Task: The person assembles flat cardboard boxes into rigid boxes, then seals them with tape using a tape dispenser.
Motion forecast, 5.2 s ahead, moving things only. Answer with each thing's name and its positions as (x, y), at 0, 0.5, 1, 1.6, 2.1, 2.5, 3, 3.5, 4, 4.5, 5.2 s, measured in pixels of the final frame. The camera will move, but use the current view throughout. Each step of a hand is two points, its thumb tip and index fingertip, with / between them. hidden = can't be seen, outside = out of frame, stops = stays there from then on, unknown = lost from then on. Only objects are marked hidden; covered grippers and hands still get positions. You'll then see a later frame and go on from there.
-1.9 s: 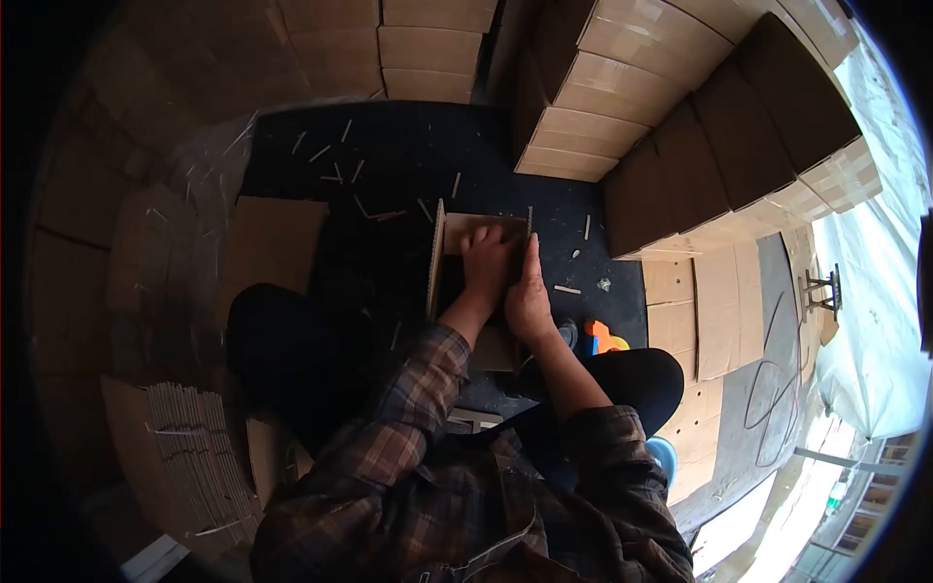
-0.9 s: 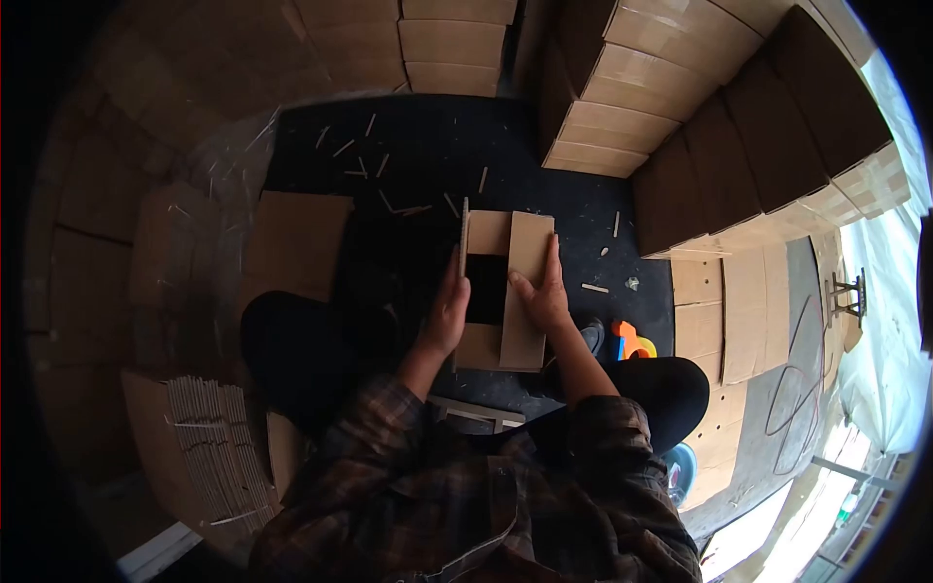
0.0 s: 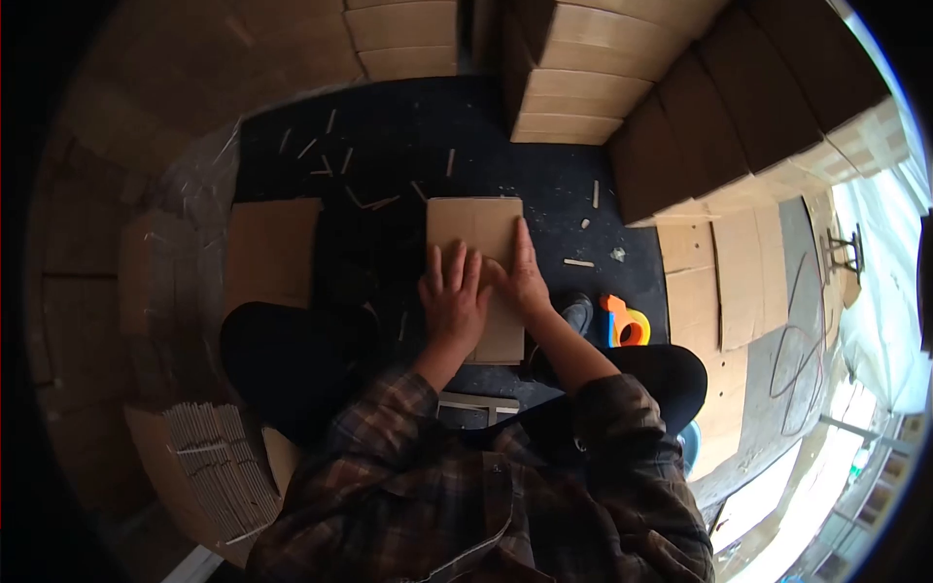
blue and orange tape dispenser: (622, 322) (622, 322) (622, 322) (510, 206) (431, 227) (427, 225) (438, 230) (441, 229) (442, 227) (444, 232) (474, 231)
left hand: (486, 289)/(475, 252) (490, 301)/(480, 263) (490, 301)/(477, 262) (491, 300)/(473, 264) (458, 282)/(455, 267) (383, 222)/(420, 226) (408, 229)/(414, 229) (396, 232)/(399, 237) (412, 236)/(416, 242) (432, 243)/(420, 245) (480, 318)/(477, 282)
right hand: (490, 266)/(524, 217) (646, 313)/(655, 320) unknown

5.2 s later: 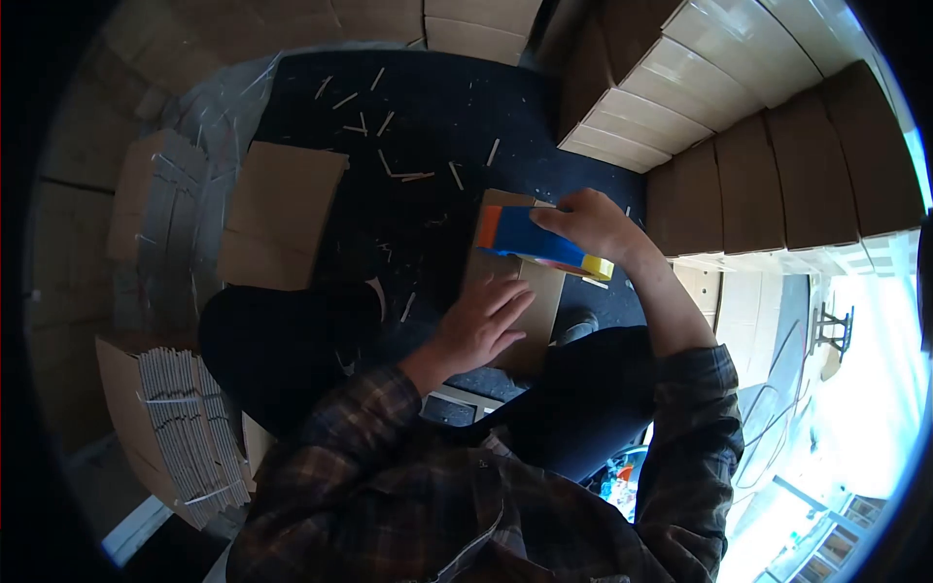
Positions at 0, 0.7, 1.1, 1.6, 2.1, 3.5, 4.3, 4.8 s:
blue and orange tape dispenser: (541, 240) (541, 240) (548, 243) (665, 283) (618, 280) (577, 349) (545, 340) (540, 332)
left hand: (514, 326)/(521, 290) (513, 331)/(528, 285) (517, 328)/(534, 281) (516, 326)/(536, 281) (516, 326)/(535, 285) (501, 310)/(523, 310) (412, 279)/(418, 286) (447, 293)/(451, 296)
right hand: (534, 212)/(562, 227) (519, 217)/(554, 233) (530, 234)/(559, 238) (678, 282)/(675, 285) (619, 274)/(628, 279) (595, 358)/(597, 343) (536, 333)/(564, 334) (531, 321)/(563, 323)

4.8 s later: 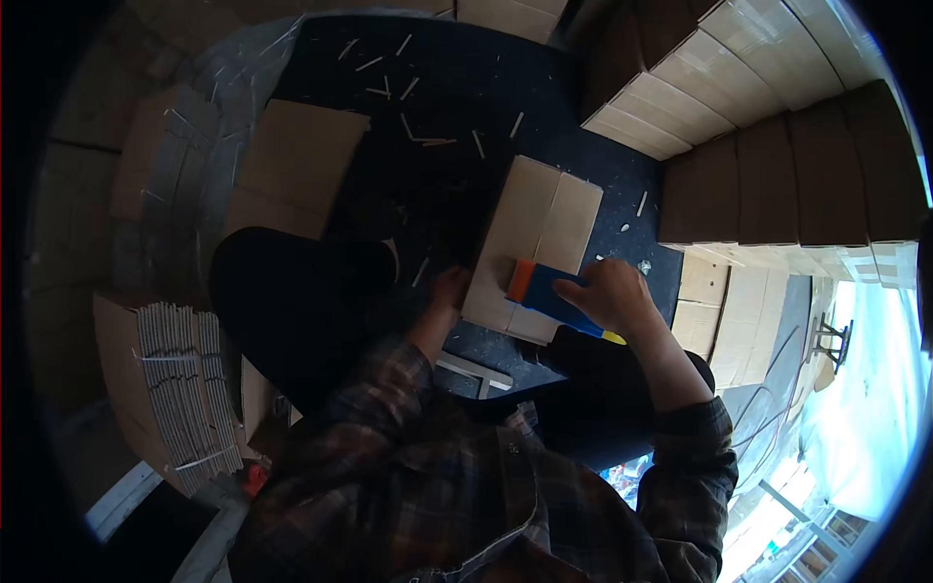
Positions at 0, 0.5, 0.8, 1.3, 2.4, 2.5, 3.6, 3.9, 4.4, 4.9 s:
small brown cardboard box: (534, 249) (541, 252) (550, 256) (560, 258) (532, 251) (530, 250) (525, 255) (530, 247) stops
blue and orange tape dispenser: (564, 299) (567, 301) (577, 305) (652, 331) (582, 297) (579, 294) (599, 170) (647, 261) (640, 278) (644, 269)
left hand: (463, 259)/(466, 262) (485, 264)/(478, 235) (522, 317)/(511, 233) (519, 317)/(511, 233) (493, 265)/(486, 245) (483, 250)/(492, 254) (479, 295)/(476, 299) (466, 221)/(455, 219) (464, 202)/(453, 188) (477, 196)/(468, 182)
right hand: (557, 286)/(586, 292) (559, 283)/(589, 292) (571, 298)/(594, 300) (658, 331)/(664, 329) (555, 274)/(565, 285) (561, 269)/(570, 282) (588, 181)/(604, 168) (621, 249)/(641, 249) (615, 268)/(636, 270) (678, 281)/(666, 265)

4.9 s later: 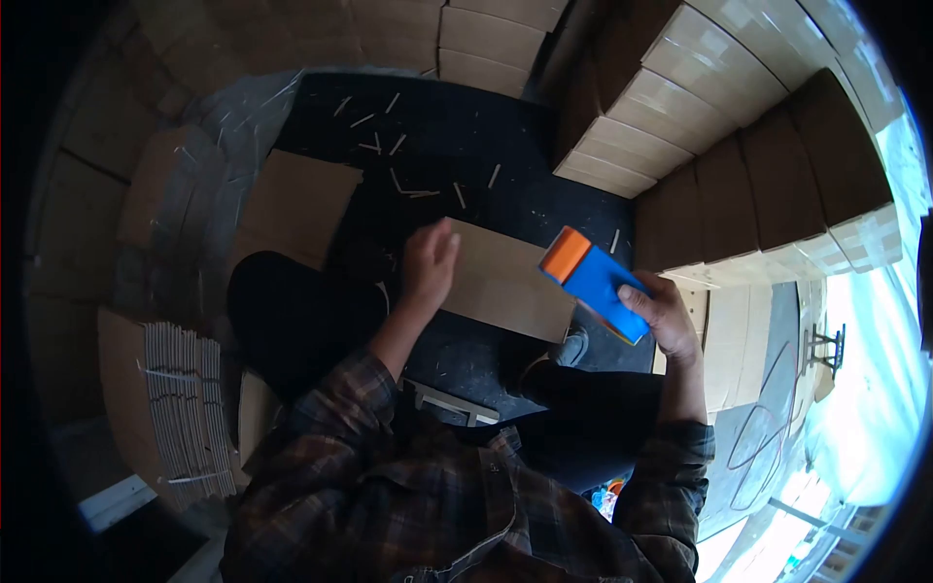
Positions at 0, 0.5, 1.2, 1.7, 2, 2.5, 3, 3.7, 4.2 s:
blue and orange tape dispenser: (596, 284) (545, 297) (498, 272) (481, 264) (478, 264) (482, 264) (494, 265) (611, 309) (615, 310)
left hand: (452, 235)/(445, 225) (489, 267)/(499, 272) (395, 234)/(399, 238) (402, 240)/(405, 246) (434, 255)/(435, 258) (414, 246)/(433, 247) (438, 237)/(436, 230) (450, 245)/(433, 219) (578, 341)/(571, 279)
right hand: (624, 288)/(619, 281) (555, 295)/(563, 289) (491, 264)/(518, 269) (468, 255)/(502, 260) (468, 253)/(503, 263) (469, 253)/(502, 260) (478, 259)/(512, 268) (611, 306)/(622, 302) (620, 305)/(628, 303)

